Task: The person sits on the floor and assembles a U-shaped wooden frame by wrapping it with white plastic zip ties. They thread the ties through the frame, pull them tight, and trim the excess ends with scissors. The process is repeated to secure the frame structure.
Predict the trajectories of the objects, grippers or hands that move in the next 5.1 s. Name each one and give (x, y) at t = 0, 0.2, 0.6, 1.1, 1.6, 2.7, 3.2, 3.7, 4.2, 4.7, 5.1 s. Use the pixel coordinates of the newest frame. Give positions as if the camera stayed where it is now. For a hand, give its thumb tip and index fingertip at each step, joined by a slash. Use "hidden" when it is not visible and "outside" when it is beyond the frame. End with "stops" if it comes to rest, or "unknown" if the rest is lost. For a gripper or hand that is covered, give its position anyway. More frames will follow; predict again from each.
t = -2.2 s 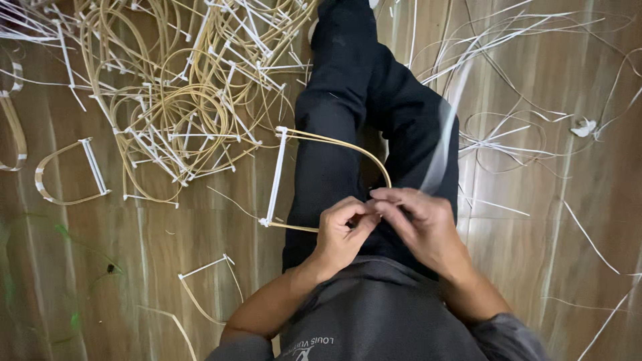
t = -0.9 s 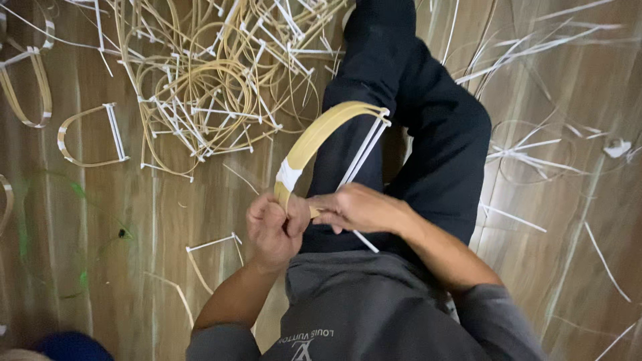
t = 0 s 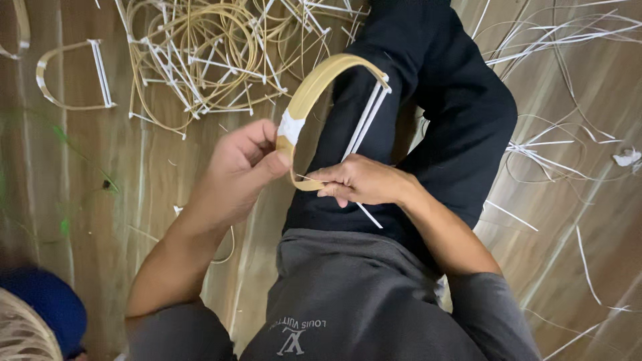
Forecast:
U-shaped wooden frame with white crossbars: (295, 118) (297, 115) (317, 99) (378, 112) (397, 114) (326, 87) (323, 87) (377, 115) (385, 124) (402, 131) (414, 136)
white plastic tie strip: (363, 210) (363, 215) (364, 201) (380, 201) (382, 204) (363, 180) (353, 160) (350, 171) (359, 168) (371, 177) (380, 183)
left hand: (290, 156)/(288, 152) (293, 151)/(291, 147) (302, 135)/(303, 139) (327, 168)/(342, 175) (344, 160)/(352, 174) (278, 143)/(292, 141) (294, 139)/(293, 145) (336, 159)/(331, 159) (342, 160)/(339, 163) (355, 167)/(348, 174) (363, 171)/(361, 175)
right hand: (322, 195)/(305, 180) (319, 195)/(302, 180) (322, 188)/(308, 181) (343, 188)/(355, 195) (348, 191)/(355, 199) (388, 203)/(373, 205) (393, 178)/(391, 156) (365, 181)/(361, 175) (375, 177)/(375, 172) (389, 189)/(392, 182) (401, 194)/(407, 187)

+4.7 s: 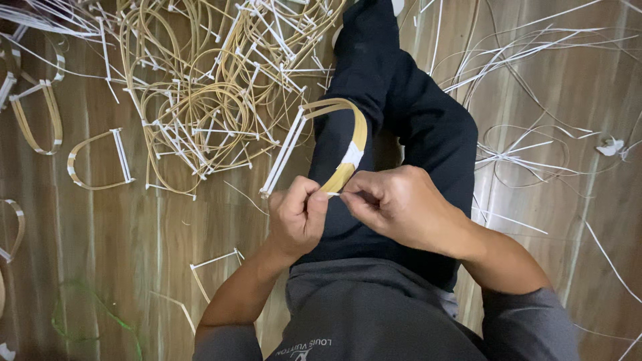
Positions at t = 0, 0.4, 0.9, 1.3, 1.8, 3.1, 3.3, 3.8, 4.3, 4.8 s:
U-shaped wooden frame with white crossbars: (353, 153) (362, 155) (364, 160) (433, 212) (429, 194) (401, 143) (407, 155) (343, 110) (369, 134) (369, 141)
white plastic tie strip: (334, 195) (339, 197) (351, 205) (361, 199) (358, 193) (372, 194) (362, 212) (362, 175) (380, 247) (352, 190)
left hand: (321, 189)/(318, 197) (326, 190)/(327, 195) (317, 197)/(326, 209) (368, 223)/(369, 246) (367, 217)/(374, 222) (353, 162)/(354, 177) (356, 181)/(356, 192) (318, 154)/(319, 167) (337, 171)/(330, 179) (334, 177)/(330, 185)
right hand: (348, 201)/(349, 195) (354, 201)/(359, 195) (377, 209)/(380, 203) (359, 178)/(361, 174) (354, 182)/(355, 170) (361, 254)/(361, 249) (378, 223)/(371, 216) (406, 269)/(396, 249) (358, 211)/(360, 196) (363, 204)/(363, 204)

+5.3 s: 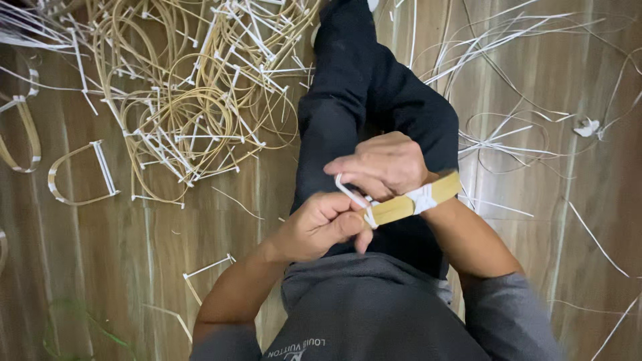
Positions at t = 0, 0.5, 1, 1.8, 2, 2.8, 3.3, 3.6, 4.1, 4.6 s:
U-shaped wooden frame with white crossbars: (421, 198) (405, 104) (341, 117) (341, 128) (409, 186) (384, 136) (361, 125) (358, 131) (353, 124) (410, 178)
white plastic tie strip: (351, 194) (291, 193) (343, 200) (331, 181) (355, 195) (323, 229) (351, 186) (359, 205) (345, 182) (341, 192)
left hand: (360, 217)/(368, 223) (366, 198)/(371, 179) (316, 170)/(316, 182) (319, 173)/(306, 185) (351, 215)/(349, 222) (360, 189)/(352, 175) (343, 172)/(328, 176) (329, 182)/(325, 194) (325, 170)/(315, 184) (352, 212)/(360, 222)
right hand: (340, 171)/(336, 163) (366, 208)/(354, 179) (352, 197)/(342, 186) (345, 190)/(341, 179) (345, 165)/(343, 163) (339, 215)/(331, 203) (361, 207)/(346, 199) (357, 193)/(347, 191) (346, 203)/(352, 175) (333, 181)/(333, 172)

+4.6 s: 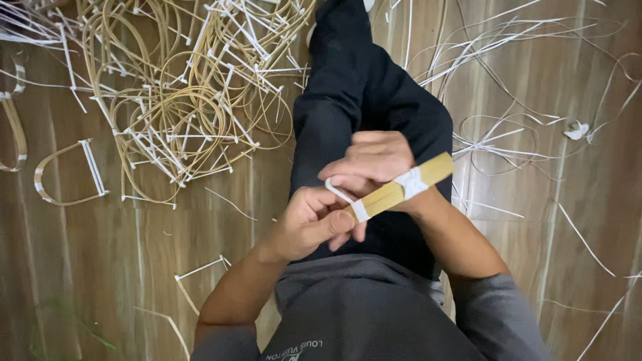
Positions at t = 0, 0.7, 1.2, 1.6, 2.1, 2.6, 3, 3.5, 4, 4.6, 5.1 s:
U-shaped wooden frame with white crossbars: (410, 183) (404, 136) (350, 109) (357, 117) (343, 116) (342, 123) (344, 127) (315, 126) (340, 155) (312, 138) (315, 134)
white plastic tie strip: (341, 195) (308, 207) (302, 188) (331, 210) (333, 180) (336, 186) (332, 182) (311, 182) (312, 199) (293, 184) (296, 177)
left hand: (352, 215)/(359, 225) (363, 195)/(362, 190) (330, 169)/(327, 160) (336, 173)/(332, 165) (324, 170)/(321, 161) (326, 173)/(318, 173) (319, 178)/(321, 189) (292, 175)/(292, 188) (310, 203)/(301, 192) (291, 190)/(286, 181) (297, 188)/(291, 174)
right hand: (333, 183)/(334, 174) (339, 221)/(337, 206) (348, 212)/(354, 172) (326, 224)/(326, 207) (346, 194)/(354, 168) (349, 202)/(355, 189) (346, 184)/(354, 173) (338, 189)/(335, 173) (309, 174)/(310, 169) (308, 197)/(315, 181) (303, 178)/(300, 166)

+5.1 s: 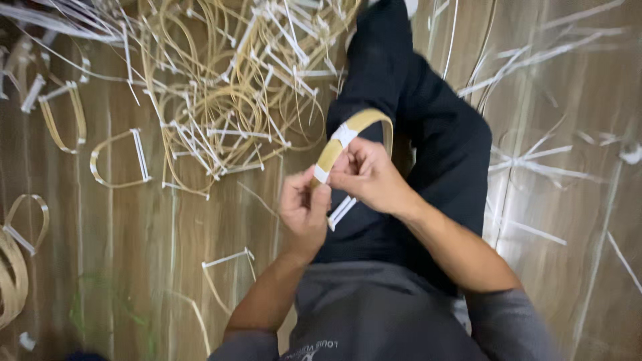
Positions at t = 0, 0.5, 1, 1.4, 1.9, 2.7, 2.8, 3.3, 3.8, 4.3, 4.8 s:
U-shaped wooden frame with white crossbars: (344, 134) (312, 118) (345, 168) (339, 169) (353, 197) (348, 190) stops
white plastic tie strip: (321, 174) (301, 152) (375, 185) (372, 198) (367, 210) (360, 204) (358, 207) (358, 208) (360, 206) (361, 207) (365, 203)
left hand: (321, 185)/(317, 172) (283, 149)/(287, 149) (354, 178)/(360, 177) (357, 188)/(351, 175) (365, 214)/(376, 218) (355, 213)/(352, 215) (357, 219)/(354, 221) (363, 221)/(362, 214) (359, 220)/(363, 204) (358, 217)/(360, 209) (365, 209)/(366, 198)
right hand: (328, 176)/(327, 164) (344, 220)/(343, 188) (379, 171)/(371, 153) (367, 189)/(358, 175) (370, 213)/(362, 196) (367, 206)/(356, 190) (367, 205)/(356, 189) (366, 207)/(357, 192) stops

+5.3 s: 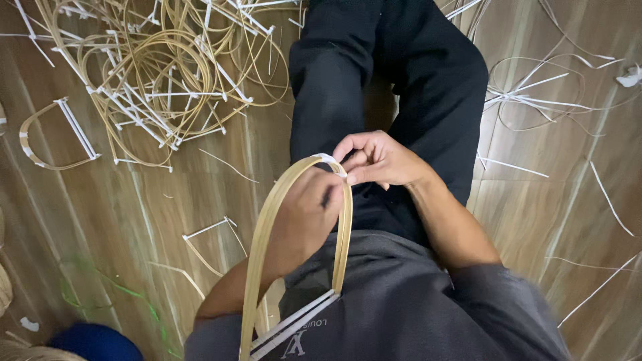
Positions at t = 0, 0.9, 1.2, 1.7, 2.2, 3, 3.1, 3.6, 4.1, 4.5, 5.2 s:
U-shaped wooden frame with white crossbars: (321, 157) (322, 156) (310, 158) (302, 154) (302, 161) (270, 166) (253, 165) (297, 175) (371, 183) (326, 159) (354, 200)
white plastic tie strip: (342, 176) (337, 173) (327, 171) (315, 171) (322, 175) (299, 175) (283, 175) (337, 196) (360, 167) (320, 127) (359, 164)
dark-handled scissors: hidden hidden hidden hidden hidden hidden hidden (482, 149) hidden hidden (484, 165)
left hand: (342, 186)/(336, 180) (336, 176)/(331, 168) (312, 166)/(307, 162) (302, 171)/(304, 168) (309, 187)/(309, 186) (331, 216)/(331, 203) (320, 209)/(325, 193) (265, 174)/(285, 154) (373, 226)/(365, 206) (309, 204)/(304, 199) (318, 236)/(309, 231)
right hand: (346, 178)/(336, 162) (347, 177)/(338, 156) (340, 176)/(344, 160) (323, 176)/(301, 143) (320, 181)/(305, 154) (305, 188)/(288, 152) (308, 187)/(292, 145) (487, 137)/(486, 133) (426, 177)/(434, 175) (419, 196)/(428, 193) (481, 188)/(494, 157)

